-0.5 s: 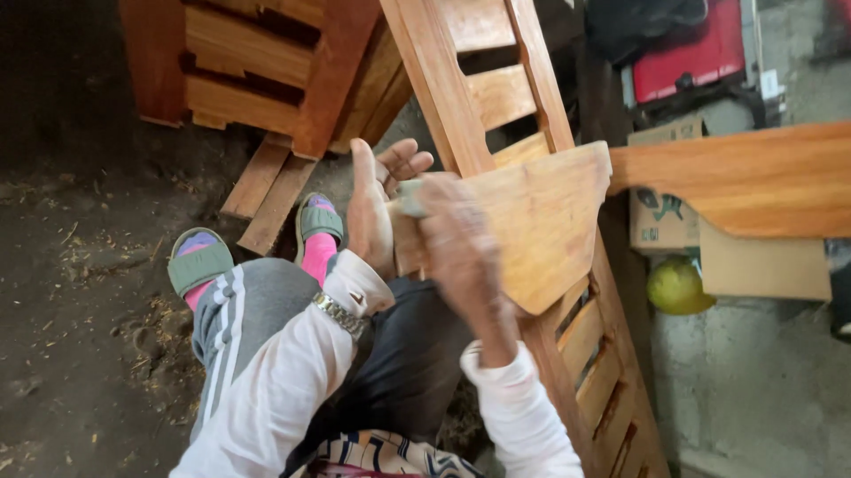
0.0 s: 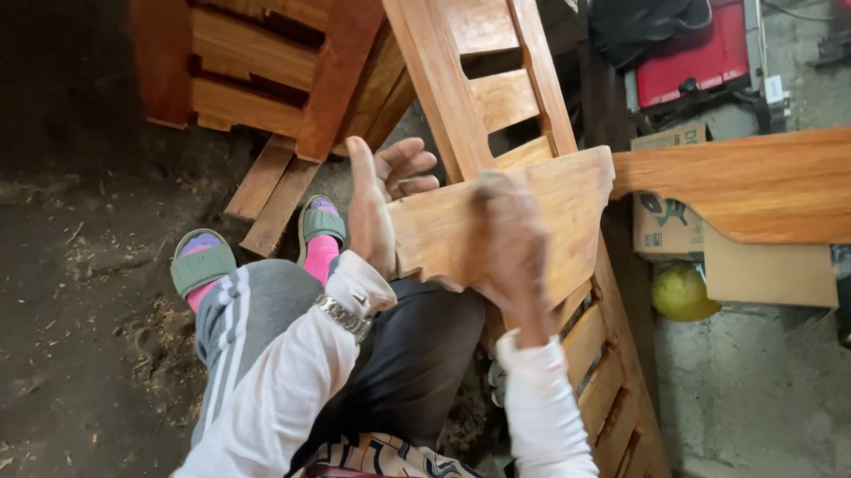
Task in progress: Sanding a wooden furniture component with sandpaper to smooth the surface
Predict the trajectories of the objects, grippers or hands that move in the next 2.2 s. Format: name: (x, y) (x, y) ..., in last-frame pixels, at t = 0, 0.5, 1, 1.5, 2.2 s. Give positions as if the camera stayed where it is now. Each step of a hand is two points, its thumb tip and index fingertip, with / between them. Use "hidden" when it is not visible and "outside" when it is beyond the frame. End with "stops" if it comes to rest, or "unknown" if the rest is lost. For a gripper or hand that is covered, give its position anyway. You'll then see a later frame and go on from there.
small folded piece of sandpaper: (489, 185) (538, 178) (511, 217) (494, 261) (558, 278)
left hand: (350, 141)/(417, 141) (345, 148)/(404, 144) (358, 146)/(416, 148) (365, 149)/(416, 149) (373, 151)/(421, 152)
right hand: (498, 209)/(483, 184) (536, 195)/(525, 185) (512, 233)/(499, 222) (498, 275)/(492, 264) (558, 287)/(546, 281)

